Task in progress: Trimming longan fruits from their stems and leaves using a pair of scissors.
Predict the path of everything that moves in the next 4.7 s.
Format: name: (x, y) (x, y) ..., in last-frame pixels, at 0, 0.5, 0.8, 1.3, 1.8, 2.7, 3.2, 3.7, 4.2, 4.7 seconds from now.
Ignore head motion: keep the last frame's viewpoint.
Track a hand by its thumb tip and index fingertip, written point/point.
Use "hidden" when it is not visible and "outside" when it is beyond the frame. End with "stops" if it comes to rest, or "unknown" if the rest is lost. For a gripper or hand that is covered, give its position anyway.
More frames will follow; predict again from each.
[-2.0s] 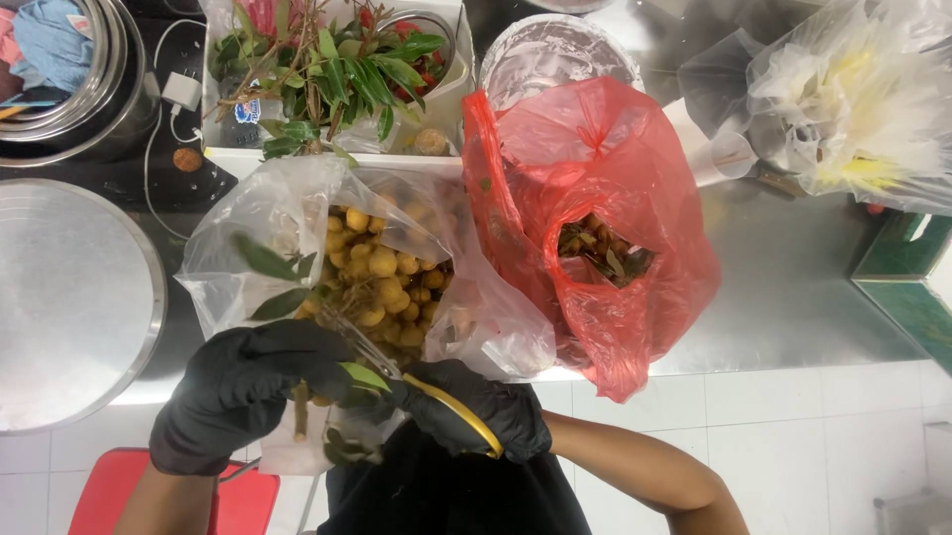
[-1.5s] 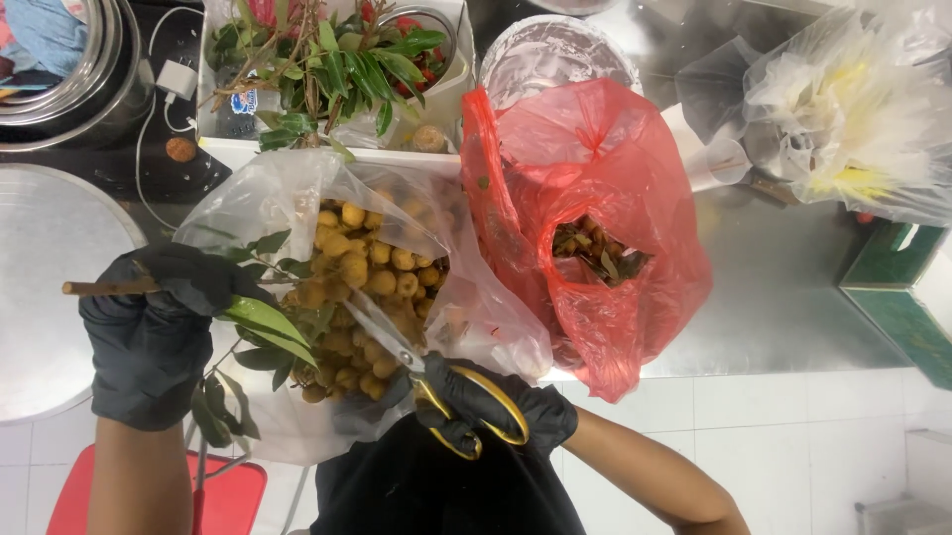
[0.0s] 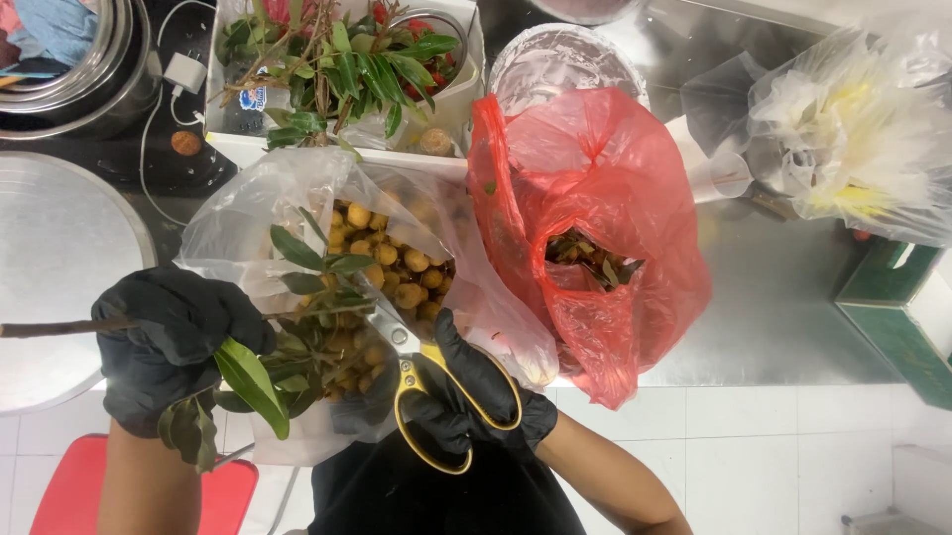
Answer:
gold-handled scissors: (411, 351) (437, 377) (473, 415) (499, 399) (418, 369) (457, 377) (598, 285) (694, 318) (623, 336) (609, 378)
long leafy longan branch: (253, 330) (198, 295) (268, 288) (246, 281) (250, 335) (323, 132) (353, 50) stops
red plastic bag: (588, 238) (588, 238) (588, 238) (588, 238) (588, 238) (588, 238) (589, 226) (604, 290) (591, 286) (560, 298)
left hand: (168, 326)/(186, 352) (117, 275)/(138, 308) (239, 348)/(245, 296) (216, 276)/(221, 254) (143, 333)/(182, 339) unknown
right hand: (456, 322)/(423, 339) (461, 363)/(462, 430) (514, 419)/(448, 448) (552, 358)/(499, 356) (495, 343)/(459, 343) (485, 360)/(461, 397) (620, 273)/(573, 289) (700, 289)/(681, 288) (622, 330)/(606, 326) (598, 379)/(650, 367)

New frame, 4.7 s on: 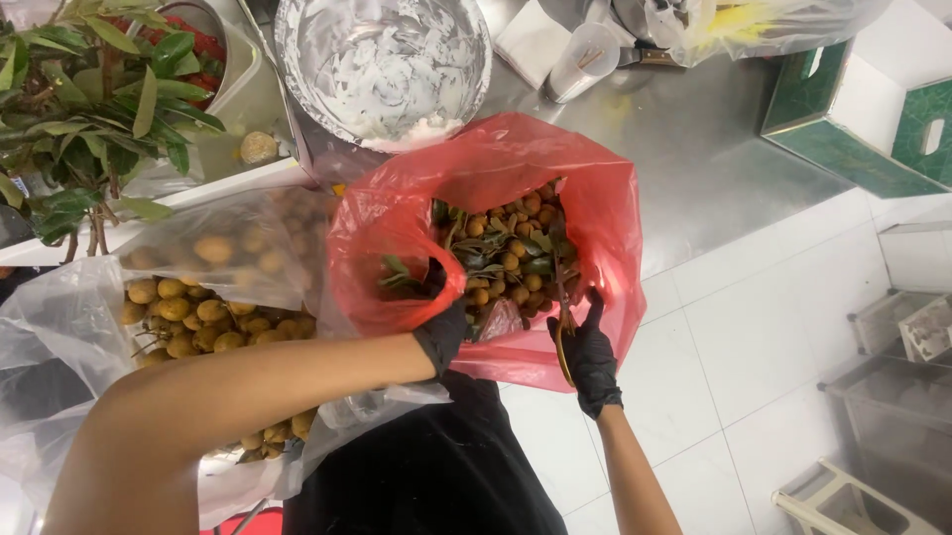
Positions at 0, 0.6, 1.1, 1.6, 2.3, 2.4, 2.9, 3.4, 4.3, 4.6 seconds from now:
gold-handled scissors: (564, 315) (568, 335) (597, 324) (655, 302) (410, 403) (347, 465) (329, 427) (343, 429) (328, 427) (336, 410)
longan branch with broad leaves: (491, 253) (501, 211) (511, 112) outside outside outside (85, 375) (169, 340) (195, 334) (202, 332)
left hand: (471, 298)/(473, 288) (479, 197)/(464, 183) (432, 48)/(392, 100) (134, 86)/(161, 103) outside outside (114, 494)/(136, 474) (200, 436)/(198, 426) (207, 436)/(202, 426) (211, 438)/(208, 430)
right hand: (553, 321)/(601, 290) (551, 338)/(588, 305) (610, 335)/(567, 305) (691, 356)/(602, 286) (424, 460)/(372, 398) (374, 499)/(330, 472) (360, 406)/(349, 417) (356, 422)/(326, 445) (338, 433)/(313, 450) (347, 413)/(325, 425)

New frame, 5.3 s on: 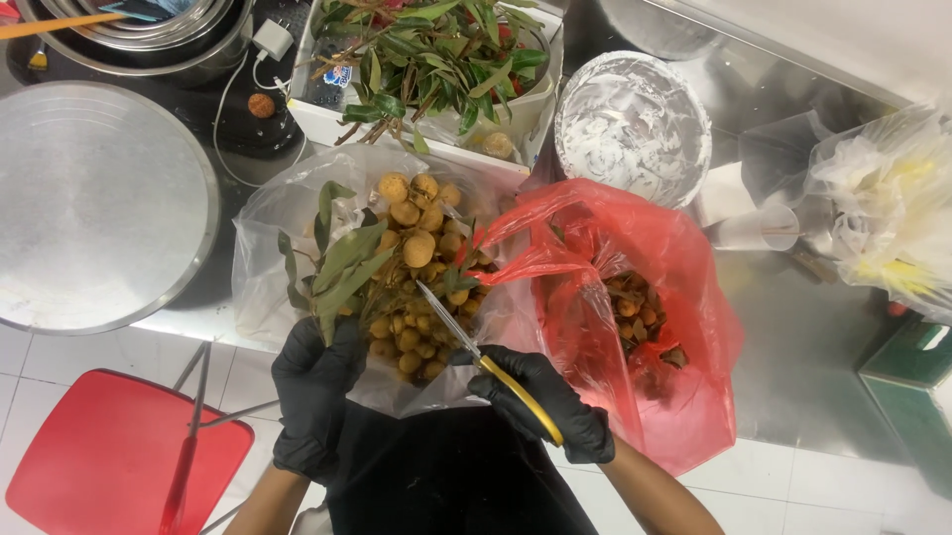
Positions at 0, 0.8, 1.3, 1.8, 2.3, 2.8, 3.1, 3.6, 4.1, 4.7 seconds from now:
gold-handled scissors: (482, 360) (459, 368) (488, 360) (504, 360) (497, 344) (479, 309) (461, 331) (447, 331) (451, 322) (449, 337)
longan branch with broad leaves: (379, 250) (417, 269) (404, 259) (402, 262) (407, 283) (388, 265) (361, 291) (370, 293) (354, 264) (363, 269)
left hand: (347, 328)/(348, 326) (354, 332)/(380, 344) (341, 324)/(365, 339) (359, 323)/(369, 330) (364, 345)/(368, 348) (351, 330)/(350, 339) (318, 351)/(316, 347) (335, 355)/(336, 339) (316, 328)/(314, 319) (324, 323)/(325, 333)
right hand: (475, 385)/(457, 361) (472, 387)/(447, 379) (508, 370)/(459, 364) (513, 380)/(479, 356) (476, 367)/(479, 336) (482, 318)/(486, 302) (463, 320)/(450, 355) (462, 315)/(463, 362) (458, 307)/(447, 362) (471, 325)/(451, 376)

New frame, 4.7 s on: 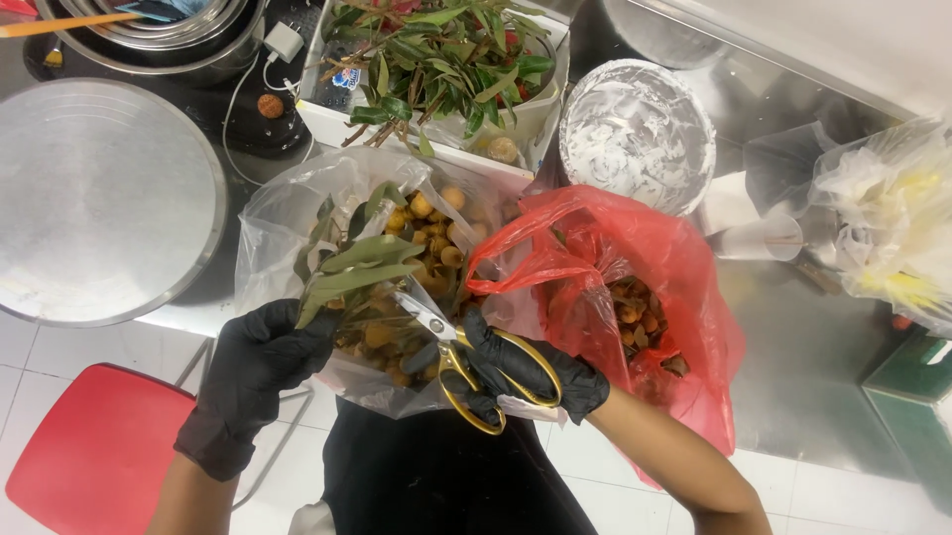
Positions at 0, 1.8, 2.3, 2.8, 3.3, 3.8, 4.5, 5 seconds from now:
gold-handled scissors: (448, 336) (582, 359) (673, 387) (612, 334) (710, 141) (754, 290) (644, 368) (593, 351)
longan branch with broad leaves: (361, 267) hidden (417, 45) (403, 53) hidden hidden hidden hidden
red plastic bag: (625, 318) (625, 318) (625, 318) (625, 318) (625, 318) (625, 318) (581, 315) (598, 311)
clear plastic bag of longans: (391, 282) (391, 282) (391, 282) (387, 271) (388, 232) (379, 245) stops
right hand: (469, 324)/(450, 375) (620, 365)/(531, 368) (648, 390)/(641, 370) (570, 351)/(573, 326) (660, 163)/(668, 131) (714, 287)/(691, 278) (647, 367)/(630, 356) (553, 356)/(570, 337)

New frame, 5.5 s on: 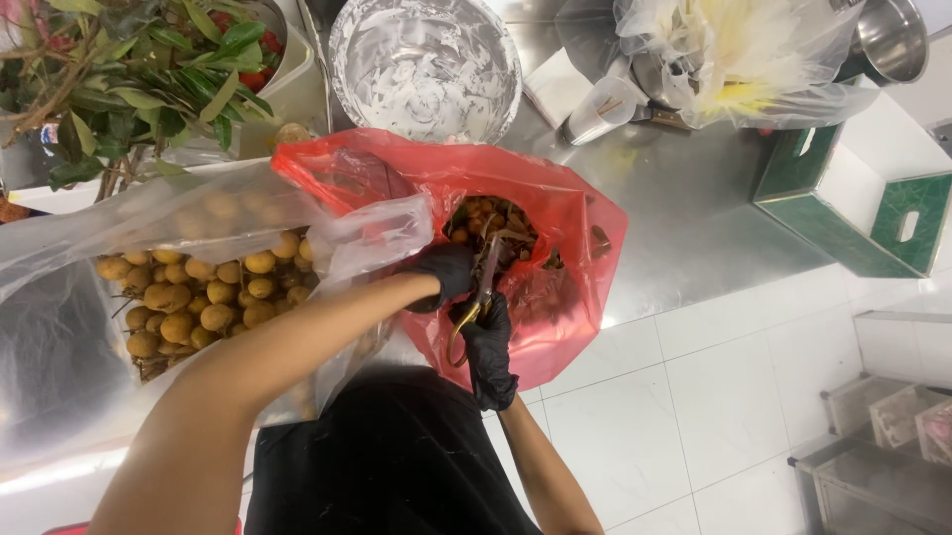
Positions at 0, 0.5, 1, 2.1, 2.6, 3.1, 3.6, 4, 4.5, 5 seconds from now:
gold-handled scissors: (482, 297) (503, 323) (598, 314) (500, 353) (460, 395) (150, 527) (215, 456) (186, 439) (217, 409) (257, 395)
longan branch with dense fruit and small dark leaves: (488, 238) (489, 232) (466, 234) (367, 183) (194, 191) (47, 310) (47, 328) (72, 320) (47, 327) outside
left hand: (473, 285)/(465, 277) (476, 267)/(470, 262) (442, 242)/(427, 271) (249, 272)/(253, 321) (28, 405)/(90, 443) (48, 522)/(116, 506) (92, 487)/(156, 476) (99, 482)/(162, 471) (89, 491)/(136, 512) (11, 492)/(64, 500)
right hand: (459, 317)/(468, 300) (487, 332)/(486, 310) (573, 318)/(573, 289) (508, 378)/(454, 325) (487, 446)/(412, 372) outside (206, 469)/(189, 469) (186, 455)/(167, 462) (239, 388)/(209, 438) (280, 386)/(289, 434)

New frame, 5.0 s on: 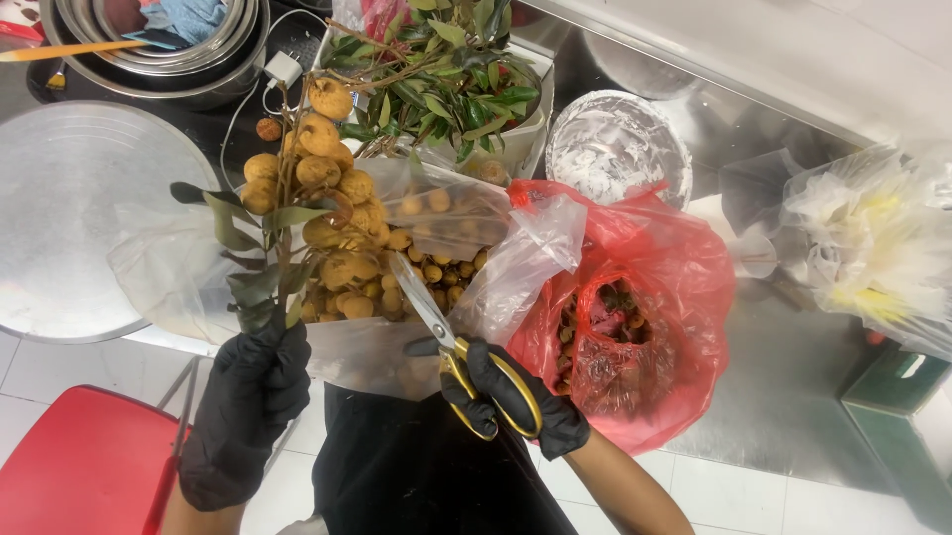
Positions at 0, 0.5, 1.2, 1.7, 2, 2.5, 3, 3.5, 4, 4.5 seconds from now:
gold-handled scissors: (446, 343) (402, 317) (430, 340) (441, 372) (425, 349) (441, 346) (422, 337) (442, 333) (447, 323) (454, 343)
longan branch with dense fruit and small dark leaves: (300, 201) (326, 223) (306, 209) (322, 213) (344, 222) (322, 210) (342, 220) (321, 219) (337, 234) (329, 237)
left hand: (262, 328)/(284, 353) (274, 344)/(285, 374) (264, 326)/(266, 361) (293, 336)/(320, 361) (329, 337)/(351, 362) (314, 318)/(331, 353) (319, 334)/(341, 360) (298, 327)/(302, 360) (294, 348)/(299, 390) (302, 348)/(318, 376)
right hand: (477, 344)/(446, 386) (426, 308)/(397, 339) (447, 338)/(396, 354) (483, 372)/(402, 394) (445, 345)/(395, 373) (460, 342)/(416, 362) (453, 323)/(391, 360) (474, 333)/(414, 342) (474, 332)/(414, 331) (460, 358)/(426, 351)

